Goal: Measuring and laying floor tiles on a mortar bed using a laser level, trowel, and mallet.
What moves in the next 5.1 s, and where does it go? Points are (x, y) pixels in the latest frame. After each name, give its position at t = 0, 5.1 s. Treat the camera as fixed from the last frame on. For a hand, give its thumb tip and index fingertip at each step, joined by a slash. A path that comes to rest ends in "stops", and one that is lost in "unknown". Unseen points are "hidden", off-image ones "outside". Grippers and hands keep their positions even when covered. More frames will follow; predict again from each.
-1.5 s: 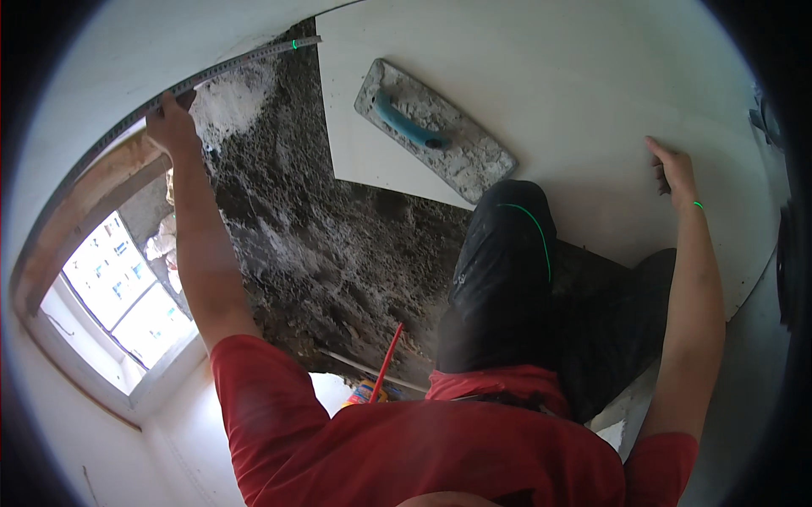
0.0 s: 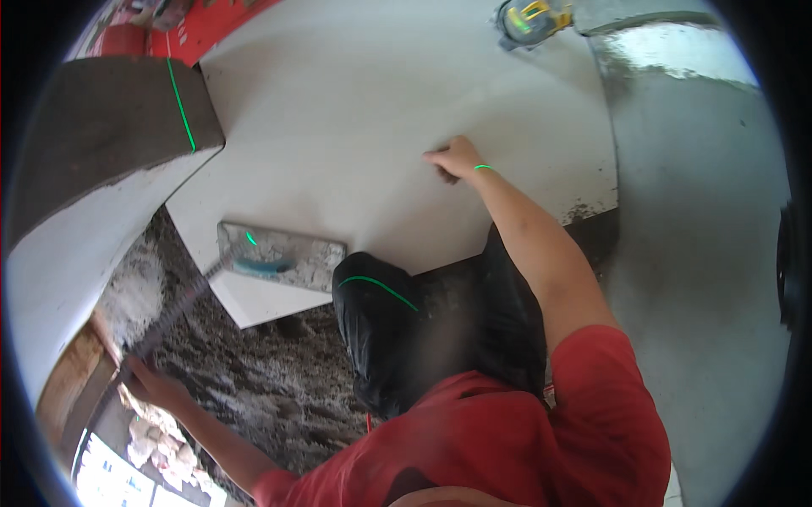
metal measuring tape strip: (137, 351) (180, 435)
left hand: (129, 355)/(131, 349) (185, 412)/(190, 413)

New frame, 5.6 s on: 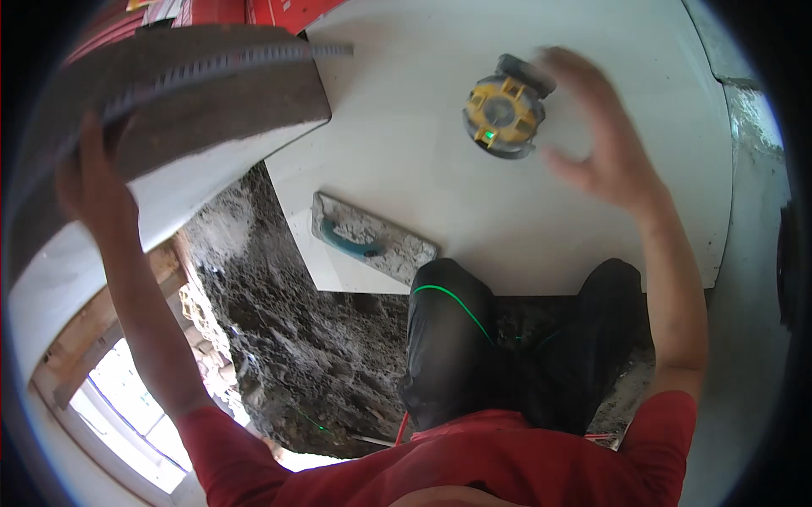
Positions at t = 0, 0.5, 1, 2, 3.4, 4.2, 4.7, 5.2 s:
metal measuring tape strip: (108, 112) outside outside outside (399, 147) stops
yellow and grey laser level: (505, 114) (483, 125) (474, 128) (483, 132) (521, 113) (453, 356) (432, 462) (432, 465)
left hand: (90, 126)/(92, 122) outside outside outside (432, 216)/(389, 191) (371, 371)/(413, 330) (376, 447)/(407, 424) (374, 465)/(403, 448)
right hand: (560, 126)/(551, 66) (521, 125)/(494, 82) (491, 150)/(504, 76) (608, 135)/(625, 117) (506, 77)/(532, 89) (570, 428)/(586, 403) (478, 499)/(486, 488) (489, 481)/(500, 473)

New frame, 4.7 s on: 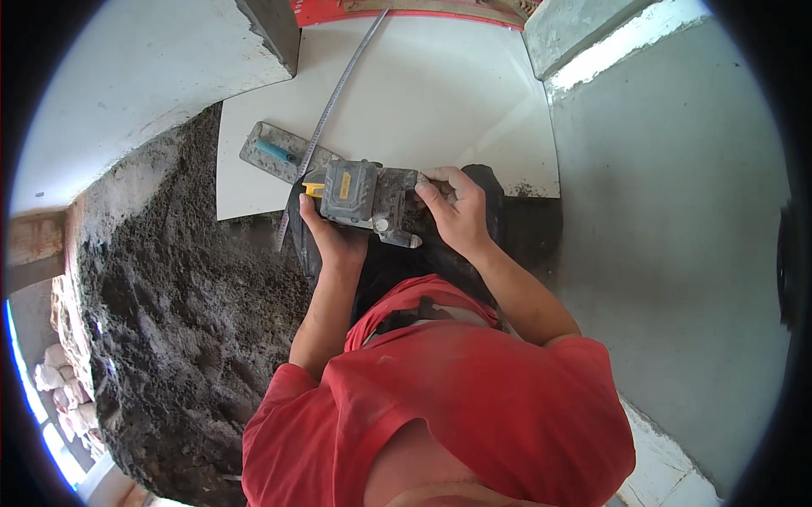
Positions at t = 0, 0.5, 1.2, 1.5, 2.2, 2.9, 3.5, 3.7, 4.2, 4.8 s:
yellow and grey laser level: (360, 198) (360, 200) (356, 165) (352, 172) (393, 120) (380, 70) stops
left hand: (301, 197)/(338, 169) (298, 205)/(336, 172) (292, 185)/(326, 150) (292, 190)/(324, 157) (414, 133)/(378, 101) (382, 79)/(355, 61) (454, 28)/(457, 12) (471, 30)/(476, 11) (462, 24)/(472, 14) (507, 45)/(512, 38)
right hand: (420, 186)/(422, 179) (421, 205)/(429, 197) (448, 175)/(450, 176) (426, 197)/(433, 206) (508, 174)/(507, 176) (493, 68)/(509, 63) stops

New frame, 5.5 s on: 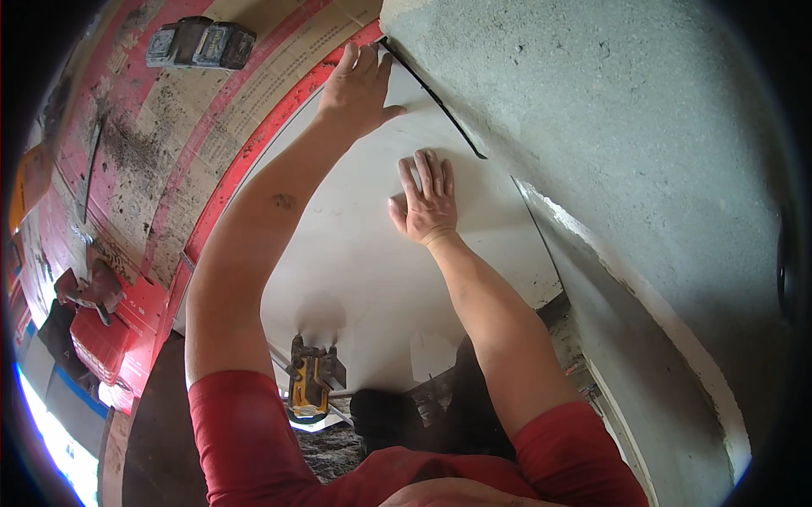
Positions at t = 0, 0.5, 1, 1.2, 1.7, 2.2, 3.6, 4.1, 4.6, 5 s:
yellow and grey laser level: (312, 378) (312, 378) (312, 378) (312, 378) (312, 378) (312, 378) (365, 417) (371, 387) (372, 380) (369, 413)
left hand: (402, 107)/(383, 52) (366, 152)/(339, 102) (262, 248)/(224, 226) (242, 268)/(205, 256) (248, 360)/(214, 364) (353, 427)/(338, 431) unknown
right hand: (393, 203)/(403, 162) (394, 201)/(404, 162) (396, 196)/(403, 162) (396, 193)/(402, 162) (440, 271)/(440, 247) (532, 352)/(535, 344) (371, 423)/(351, 418) (348, 390)/(349, 375) (352, 373)/(362, 372) (361, 440)/(364, 432)

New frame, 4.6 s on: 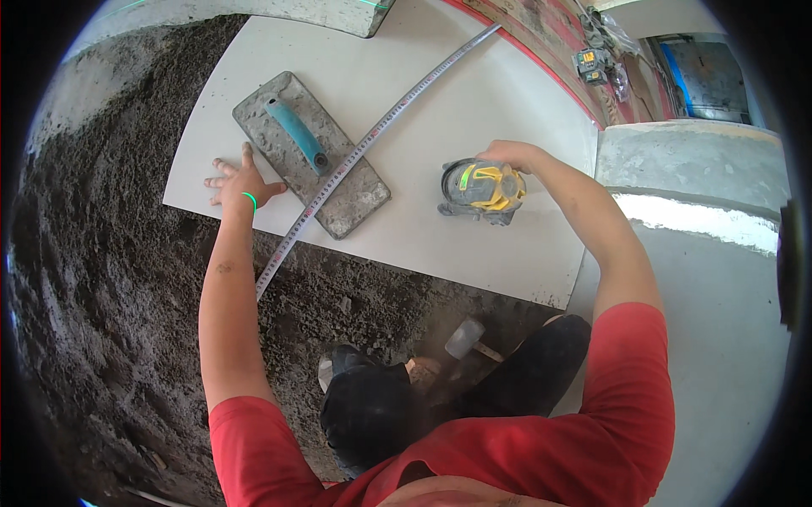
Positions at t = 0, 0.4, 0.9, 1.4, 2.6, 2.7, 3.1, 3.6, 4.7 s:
metal measuring tape strip: (355, 155) (355, 155) (391, 128) (401, 407) (730, 155) (720, 149) (681, 141) (670, 140) (669, 137)
left hand: (283, 190)/(247, 145) (281, 193)/(245, 152) (309, 239)/(287, 246) outside (491, 227)/(478, 222) (407, 266)/(400, 282) (364, 323)/(366, 345) stops
right hand: (477, 165)/(491, 173) (524, 168)/(530, 169) (563, 292)/(571, 276) (507, 210)/(481, 169) (728, 154)/(721, 156) (715, 143)/(712, 148) (664, 135)/(664, 138) (653, 134)/(653, 139) (653, 134)/(653, 137)

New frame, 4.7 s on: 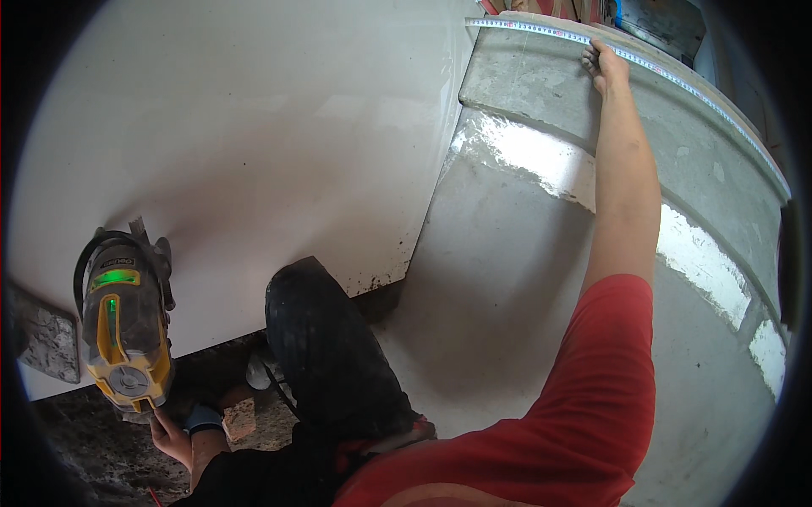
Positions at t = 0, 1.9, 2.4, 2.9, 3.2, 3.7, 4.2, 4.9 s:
metal measuring tape strip: (612, 48) (526, 323) stops
yellow and grey laser level: (127, 323) (127, 323) (120, 328) (125, 344) stops
left hand: (153, 409)/(166, 415) (95, 314)/(68, 263) (131, 338)/(75, 273) unknown
right hand: (592, 39)/(590, 43) (506, 310)/(501, 304) stops

